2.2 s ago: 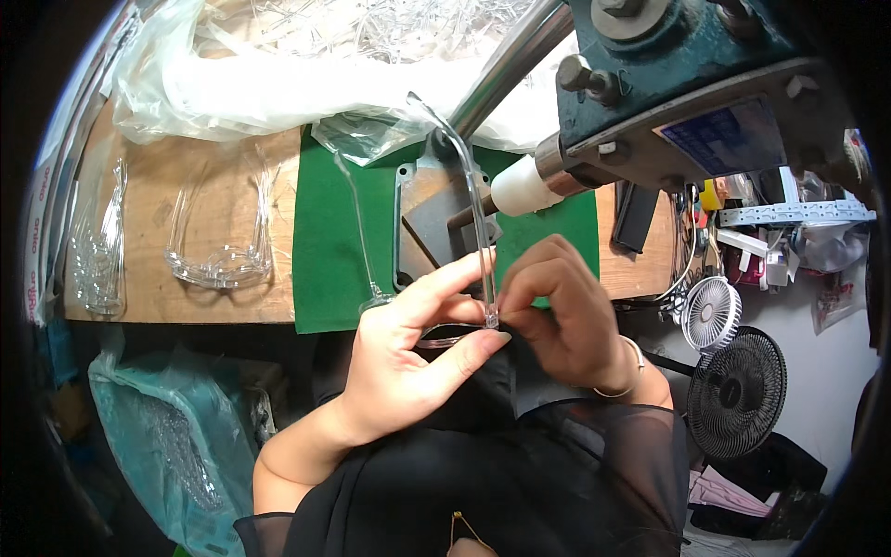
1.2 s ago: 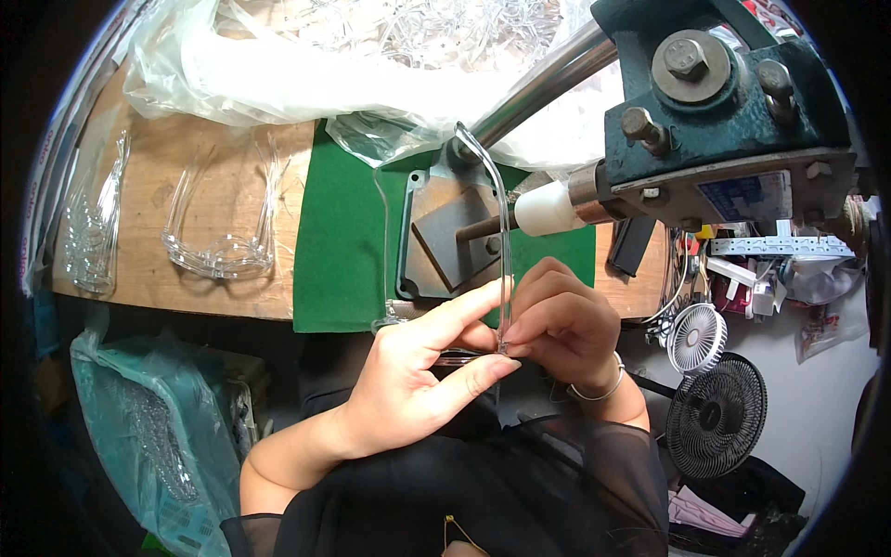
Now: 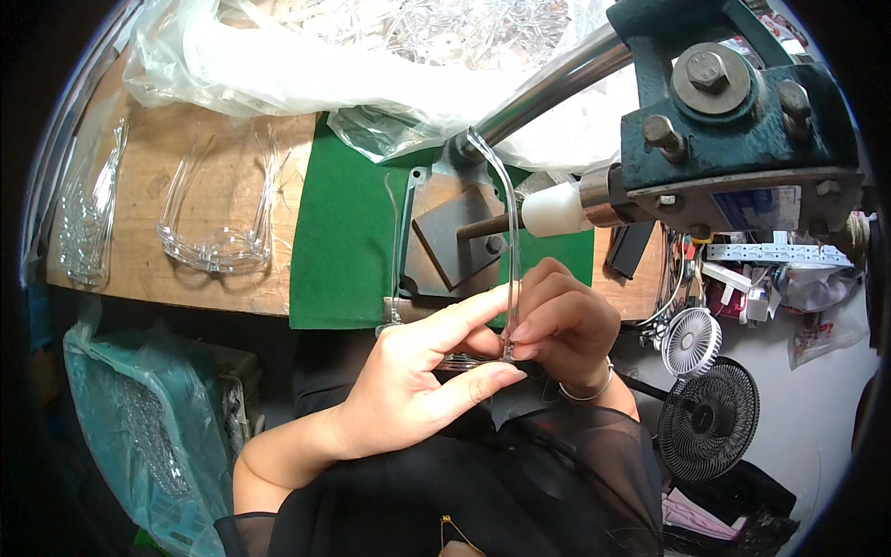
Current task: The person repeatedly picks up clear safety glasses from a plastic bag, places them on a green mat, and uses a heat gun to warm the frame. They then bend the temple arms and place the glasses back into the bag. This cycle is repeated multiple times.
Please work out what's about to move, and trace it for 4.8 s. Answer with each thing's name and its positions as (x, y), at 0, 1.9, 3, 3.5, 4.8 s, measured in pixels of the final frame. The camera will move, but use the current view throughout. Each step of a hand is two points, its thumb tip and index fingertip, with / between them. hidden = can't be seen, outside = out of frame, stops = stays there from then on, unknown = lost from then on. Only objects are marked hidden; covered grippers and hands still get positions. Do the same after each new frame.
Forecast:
clear eyeglass frame: (448, 348) (281, 336) hidden hidden hidden
clear eyeglass frame: hidden hidden hidden (299, 151) (388, 175)
left hand: (507, 381)/(506, 287) (354, 318)/(302, 252) outside (258, 65)/(217, 53) (357, 310)/(339, 246)

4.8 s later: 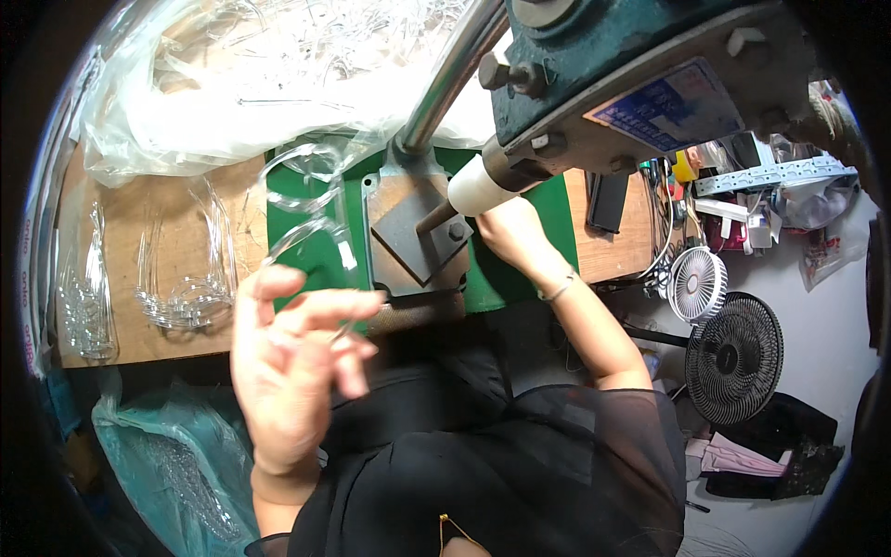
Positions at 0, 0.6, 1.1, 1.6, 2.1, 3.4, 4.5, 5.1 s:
clear eyeglass frame: (309, 202) (329, 269) (325, 266) (385, 281) (393, 286) (442, 175) (395, 283) (399, 329)
left hand: (304, 330)/(287, 275) (365, 295)/(358, 226) (372, 290)/(359, 227) (458, 343)/(423, 251) (471, 360)/(446, 264) (527, 227)/(466, 143) (388, 290)/(373, 244) (466, 341)/(442, 256)
right hand: (476, 203)/(469, 181) (496, 225)/(500, 222) (494, 225)/(497, 223) (486, 244)/(495, 240) (459, 326)/(462, 313) (799, 491)/(845, 415) (496, 229)/(501, 226) (460, 321)/(469, 309)

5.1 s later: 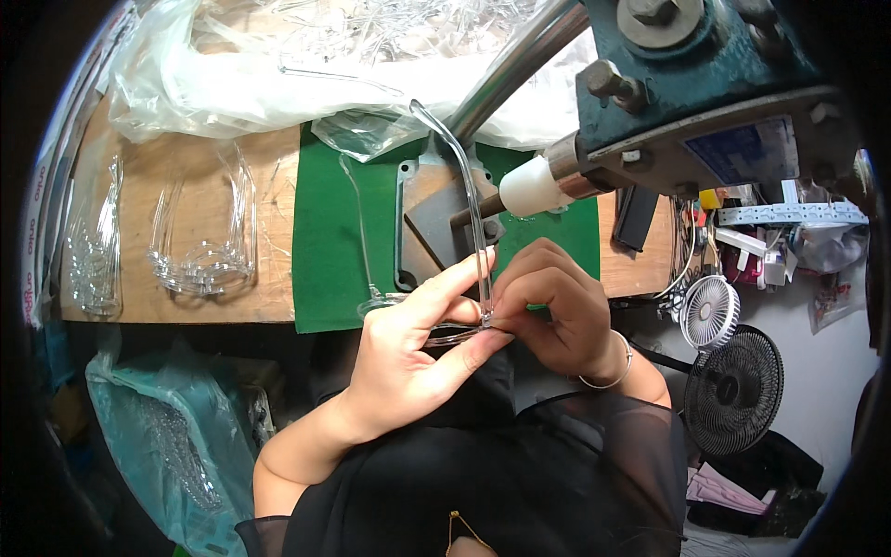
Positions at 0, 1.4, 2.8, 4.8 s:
clear eyeglass frame: (429, 320) (430, 330) (428, 332) (274, 315)
left hand: (494, 341)/(482, 252) (500, 358)/(487, 259) (498, 360)/(486, 267) (340, 286)/(282, 232)
right hand: (491, 320)/(504, 308) (492, 336)/(506, 314) (492, 341)/(502, 320) unknown

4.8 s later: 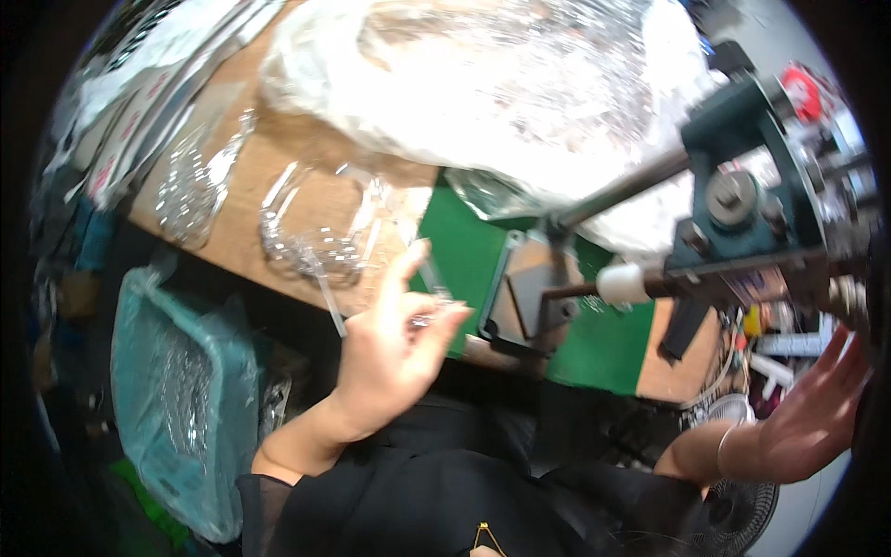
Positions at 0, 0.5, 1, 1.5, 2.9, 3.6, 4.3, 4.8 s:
nested stack of clear eyeglass frames: (317, 237) (311, 237) (212, 128) (206, 169) hidden hidden hidden hidden
clear eyeglass frame: hidden hidden hidden hidden (391, 215) (492, 287) (522, 329) (528, 337)
left hand: (460, 310)/(423, 251) (375, 282)/(366, 216) (207, 110)/(227, 83) (205, 162)/(219, 142) (410, 265)/(373, 222) (516, 311)/(515, 260) (563, 405)/(568, 323) (560, 418)/(566, 338)

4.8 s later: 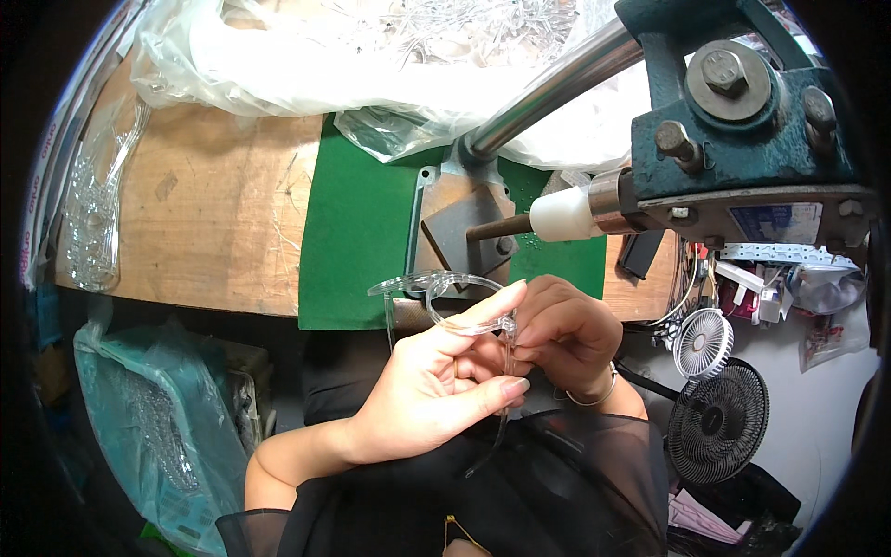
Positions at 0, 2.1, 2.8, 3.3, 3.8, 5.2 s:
clear eyeglass frame: (452, 299) (397, 207) (431, 290) (440, 332) (452, 339) (521, 219)
left hand: (512, 392)/(503, 289) (531, 306)/(511, 182) (451, 266)/(456, 273) (514, 364)/(516, 276) (519, 372)/(527, 280) (595, 250)/(576, 173)

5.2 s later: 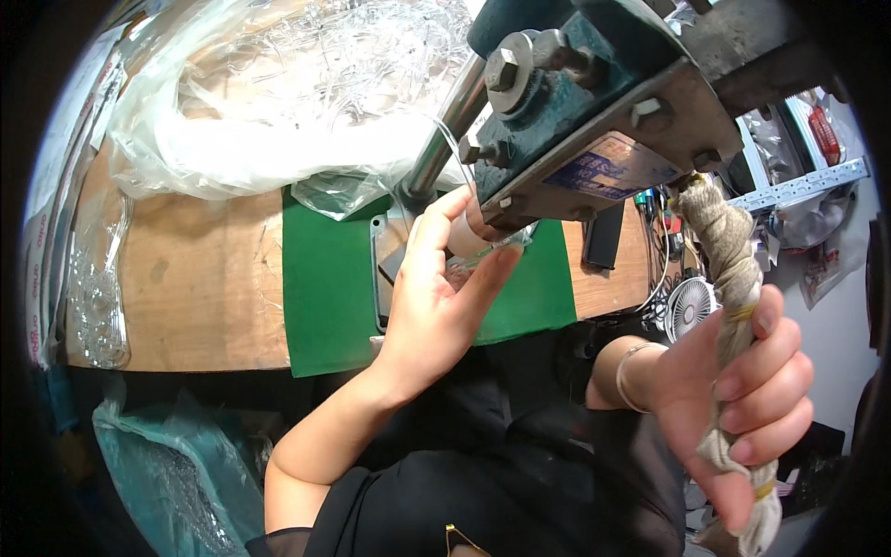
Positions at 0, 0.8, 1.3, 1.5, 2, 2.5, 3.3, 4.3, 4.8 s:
clear eyeglass frame: (466, 244) (213, 323) (206, 328) stops
clear eyeglass frame: hidden hidden hidden hidden (302, 224) (359, 298) (403, 320) (389, 295) (437, 226)
cloth-wrapped press lever: (738, 313) (807, 162) (807, 162) (807, 162) (807, 162) (807, 162) (807, 162) (807, 162) (778, 300)
left hand: (512, 255)/(484, 192) (271, 221)/(253, 191) (357, 113)/(332, 105) (324, 166)/(305, 133) (236, 236)/(262, 239) (382, 327)/(390, 283) (470, 386)/(456, 305) (471, 369)/(436, 265) (508, 260)/(464, 194)
right hand: (697, 538)/(731, 461) (687, 261)/(678, 216) (532, 252)/(528, 246) (508, 289)/(507, 277) (510, 275)/(514, 260) (499, 272)/(504, 268) (460, 353)/(466, 343) (554, 286)/(550, 275) (769, 512)/(815, 429)

